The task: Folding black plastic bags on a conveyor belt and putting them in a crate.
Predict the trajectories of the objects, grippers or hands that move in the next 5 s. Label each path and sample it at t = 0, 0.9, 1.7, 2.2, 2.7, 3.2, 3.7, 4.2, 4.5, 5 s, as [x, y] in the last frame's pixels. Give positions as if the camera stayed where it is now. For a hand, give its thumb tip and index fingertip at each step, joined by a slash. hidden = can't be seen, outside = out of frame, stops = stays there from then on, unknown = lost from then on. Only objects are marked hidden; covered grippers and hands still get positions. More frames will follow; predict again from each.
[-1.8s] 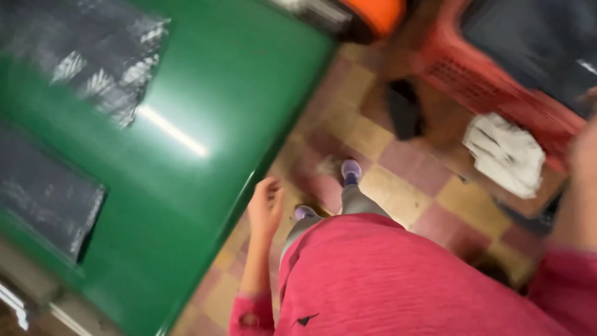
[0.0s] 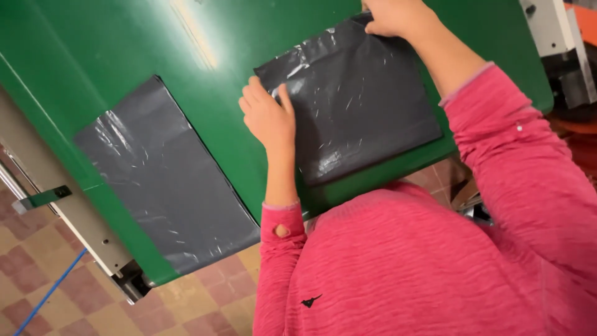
black plastic bag: [350, 101] [353, 87] [369, 88] [235, 83] stops
black plastic bag: [168, 175] [168, 175] [168, 175] [168, 175] [187, 184] [68, 201] [96, 155] [105, 147] [79, 146] [59, 163]
left hand: [287, 88]/[265, 82] [328, 145]/[302, 129] [332, 80]/[330, 93] [329, 182]/[319, 188] [188, 234]/[185, 228] [130, 243]/[111, 233] [65, 165]/[63, 166] [68, 156]/[58, 157] [70, 155]/[102, 141] [84, 190]/[56, 177]
right hand: [367, 29]/[368, 9] [409, 72]/[406, 71] [390, 109]/[383, 101] [372, 184]/[373, 186] [277, 202]/[275, 194] [225, 184]/[221, 170] [145, 87]/[147, 94] [147, 91]/[143, 73] [122, 100]/[114, 93] [172, 145]/[163, 144]

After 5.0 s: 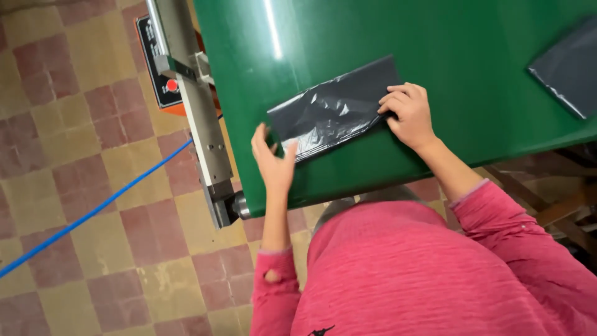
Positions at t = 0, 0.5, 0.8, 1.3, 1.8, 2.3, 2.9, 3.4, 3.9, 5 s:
black plastic bag: [569, 70] [569, 70] [569, 70] [569, 70] outside outside outside outside hidden hidden
black plastic bag: [334, 110] [348, 140] [345, 129] [409, 124] outside outside outside outside hidden hidden
black plastic bag: hidden hidden hidden hidden hidden hidden hidden hidden [541, 87] [510, 236]
left hand: [293, 143]/[268, 124] [335, 168]/[333, 167] [319, 126]/[312, 133] [364, 115]/[351, 114] outside outside outside outside [586, 184]/[578, 180] [486, 269]/[475, 265]
right hand: [390, 114]/[385, 111] [349, 184]/[337, 176] [369, 127]/[358, 122] [399, 127]/[396, 124] outside outside outside outside outside [534, 253]/[539, 242]

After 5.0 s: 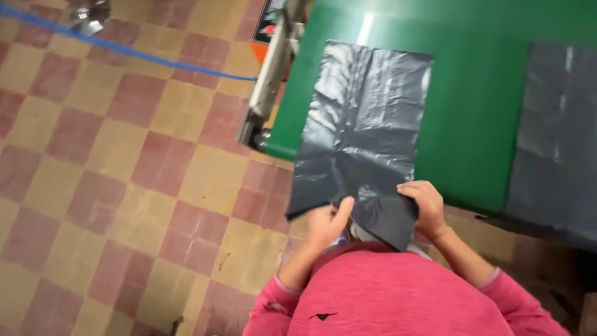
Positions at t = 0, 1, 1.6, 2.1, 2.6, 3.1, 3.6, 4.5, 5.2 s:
black plastic bag: [362, 140] [329, 80] [342, 84] [365, 85] [375, 94] [375, 107] [391, 135] stops
black plastic bag: [558, 140] [558, 140] [558, 140] [558, 140] [558, 140] [558, 140] [503, 125] [527, 87] [575, 81]
left hand: [350, 194]/[346, 196] [270, 131]/[260, 122] [288, 61]/[319, 69] [315, 104]/[307, 79] [354, 117]/[353, 120] [353, 106]/[338, 97] [442, 212]/[467, 208] [476, 62]/[467, 55] [463, 78]/[483, 77]
right hand: [398, 201]/[401, 187] [381, 86]/[394, 79] [386, 80]/[387, 71] [401, 131]/[398, 124] [359, 144]/[357, 132] [394, 142]/[385, 141] [484, 224]/[473, 209] [561, 35]/[573, 13] outside

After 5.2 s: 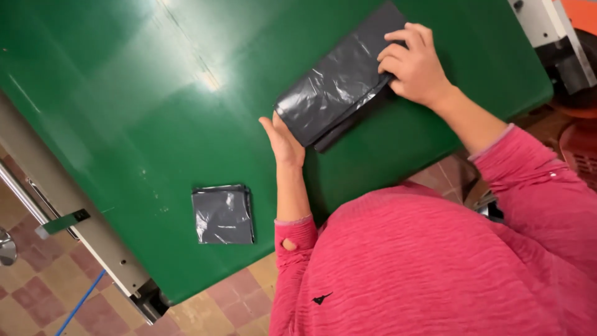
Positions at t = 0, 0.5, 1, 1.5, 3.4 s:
black plastic bag: [223, 215] [223, 215] [223, 215] [223, 215] outside
black plastic bag: [340, 79] [355, 94] [356, 104] [376, 120] outside
left hand: [262, 117]/[285, 97] [339, 151]/[333, 148] [330, 106]/[318, 108] [344, 142]/[335, 140] [351, 241]/[350, 238]
right hand: [389, 72]/[385, 69] [360, 143]/[345, 133] [382, 111]/[374, 109] [378, 128]/[380, 112] outside

